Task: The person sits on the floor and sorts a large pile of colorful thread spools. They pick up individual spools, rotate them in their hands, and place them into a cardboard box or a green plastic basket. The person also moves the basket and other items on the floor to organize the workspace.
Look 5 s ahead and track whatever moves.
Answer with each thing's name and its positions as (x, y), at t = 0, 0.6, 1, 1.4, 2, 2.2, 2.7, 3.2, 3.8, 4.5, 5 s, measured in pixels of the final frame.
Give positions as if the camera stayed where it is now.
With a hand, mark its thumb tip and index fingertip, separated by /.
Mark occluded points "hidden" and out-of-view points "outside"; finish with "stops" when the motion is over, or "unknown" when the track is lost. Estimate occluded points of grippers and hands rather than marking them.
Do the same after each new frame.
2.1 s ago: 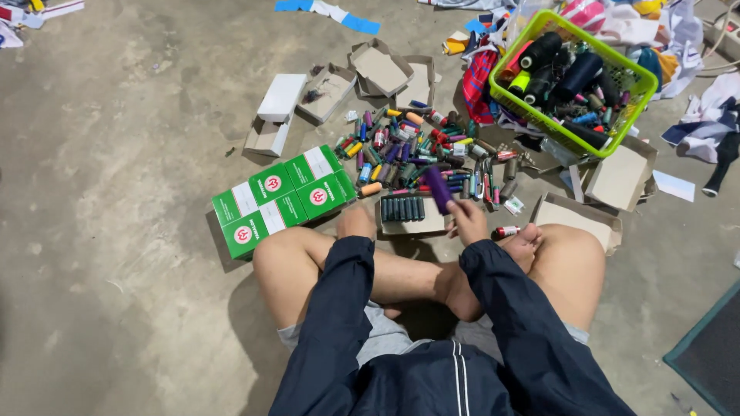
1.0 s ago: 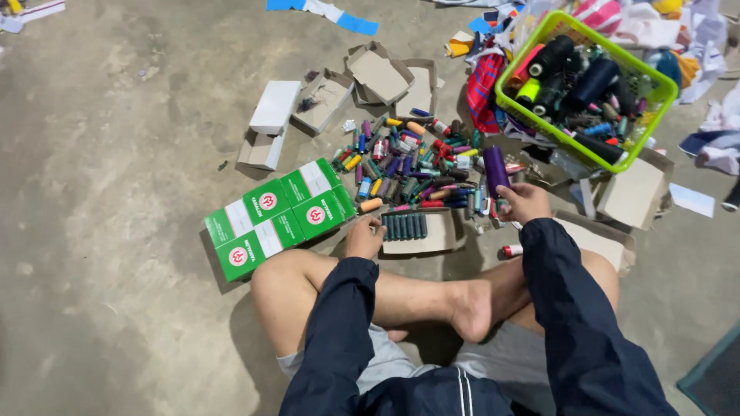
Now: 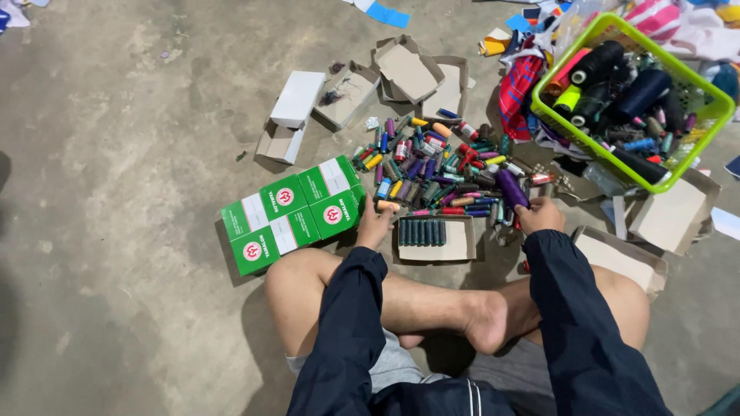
left hand: (392, 206)/(367, 192) (395, 218)/(392, 222) (399, 231)/(392, 240) (399, 238)/(394, 244) (405, 227)/(405, 229) (406, 227)/(405, 228) (443, 242)/(446, 236) (426, 202)/(430, 190) (429, 195)/(423, 185) (419, 180)/(421, 177) (428, 186)/(425, 167)
right hand: (518, 205)/(533, 203) (487, 218)/(491, 213) (469, 247)/(478, 233) (470, 249)/(478, 236) (478, 233)/(489, 224) (486, 223)/(495, 210) (472, 231)/(468, 225) (456, 197)/(441, 182) (446, 207)/(442, 191) (473, 184)/(484, 169) (459, 182)/(462, 175)

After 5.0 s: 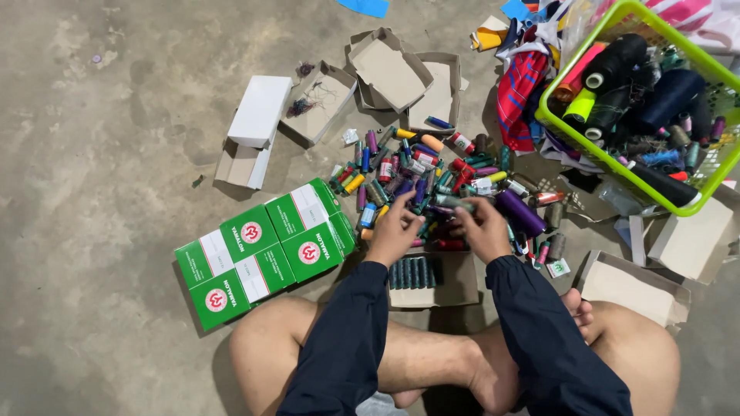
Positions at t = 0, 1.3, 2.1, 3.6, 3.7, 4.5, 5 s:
left hand: (420, 220)/(415, 195) (419, 212)/(426, 184) (417, 215)/(429, 183) (416, 192)/(414, 194) (419, 190)/(416, 193) (420, 195)/(422, 193) (421, 188)/(417, 185)

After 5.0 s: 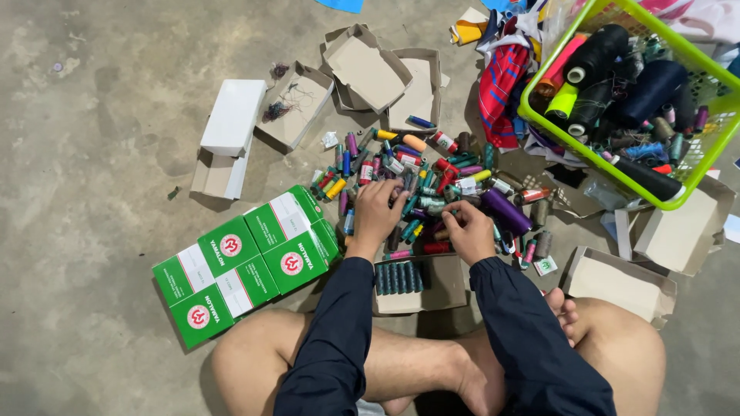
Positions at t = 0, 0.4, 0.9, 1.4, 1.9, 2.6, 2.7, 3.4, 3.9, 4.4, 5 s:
small dark teal thread spool: hidden hidden (414, 174) (408, 198) (414, 240) (403, 248) (409, 251) (420, 301) (443, 316) (428, 296) (418, 275)
left hand: (406, 192)/(402, 189) (408, 178)/(409, 173) (416, 185)/(411, 174) (409, 197)/(403, 187) (417, 244)/(409, 229) (393, 245)/(391, 238) (409, 249)/(402, 240) (414, 298)/(406, 284) (435, 324)/(432, 299) (420, 293)/(418, 279) (411, 278)/(407, 266)
right hand: (446, 217)/(441, 214) (444, 216)/(441, 211) (447, 217)/(444, 214) (433, 254)/(434, 228) (440, 281)/(441, 262) (406, 353)/(405, 340) (416, 341)/(410, 329) (442, 348)/(447, 312) (450, 326)/(449, 309) (424, 308)/(425, 291) (458, 265)/(457, 260)

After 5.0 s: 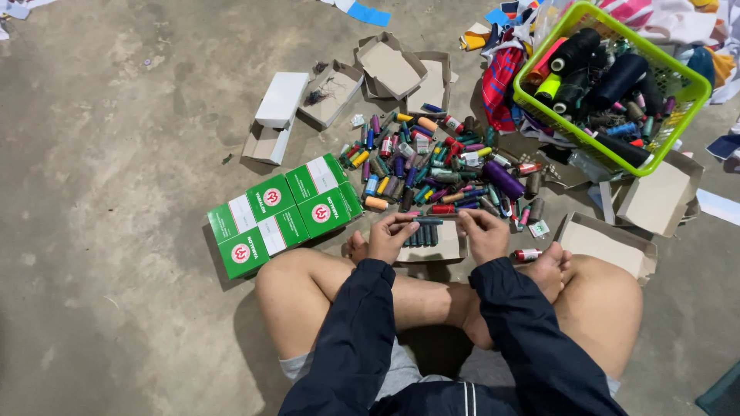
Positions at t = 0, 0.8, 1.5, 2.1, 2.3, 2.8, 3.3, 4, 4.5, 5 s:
left hand: (420, 222)/(418, 214) (418, 217)/(417, 206) (421, 221)/(421, 209) (417, 214)/(416, 206) (417, 215)/(415, 205) (429, 223)/(425, 209) (426, 218)/(421, 212) (417, 212)/(411, 205) (424, 211)/(426, 205) (432, 218)/(434, 214)
right hand: (461, 213)/(460, 209) (539, 181)/(540, 181) (442, 225)/(443, 198) (461, 210)/(456, 207) (500, 197)/(499, 181) (436, 227)/(433, 210) (445, 217)/(440, 213) (475, 197)/(476, 202) (443, 221)/(440, 214) (441, 224)/(435, 219)

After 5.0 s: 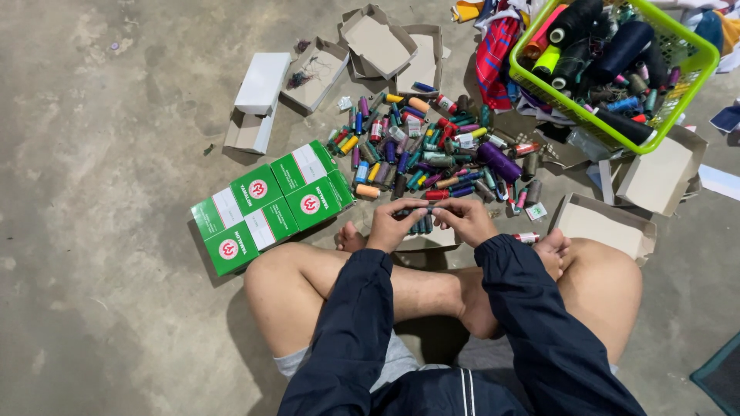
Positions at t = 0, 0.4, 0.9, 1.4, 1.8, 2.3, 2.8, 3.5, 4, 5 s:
small dark teal thread spool: (425, 209) (435, 199) (426, 205) (433, 234) (441, 340) outside outside outside (472, 268) (432, 258)
left hand: (425, 206)/(428, 201) (388, 190)/(373, 178) (428, 208)/(418, 192) (419, 238)/(420, 221) (439, 342)/(435, 325) outside outside outside (446, 270)/(449, 243) (428, 258)/(432, 248)
right hand: (436, 211)/(430, 206) (444, 206)/(439, 194) (436, 214)/(434, 197) (436, 246)/(439, 229) (446, 349)/(447, 330) outside outside outside (493, 268)/(475, 274) (440, 263)/(436, 249)

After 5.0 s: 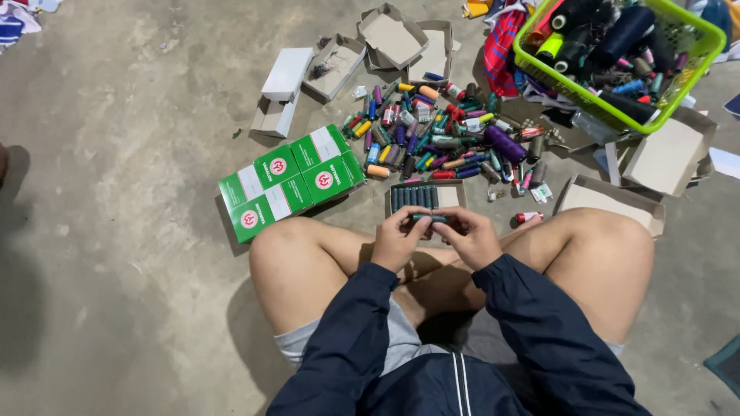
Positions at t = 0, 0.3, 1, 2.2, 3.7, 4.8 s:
small dark teal thread spool: (430, 218) (432, 204) (444, 189) (435, 189) stops
left hand: (426, 218)/(430, 210) (432, 213)/(434, 200) (405, 209)/(403, 198) (401, 213)/(405, 199) (392, 207)/(382, 186) (376, 177)/(379, 176)
right hand: (437, 224)/(434, 211) (442, 207)/(439, 201) (444, 196)/(459, 183) (430, 211)/(444, 187) (448, 210)/(461, 197) (526, 186)/(534, 172)

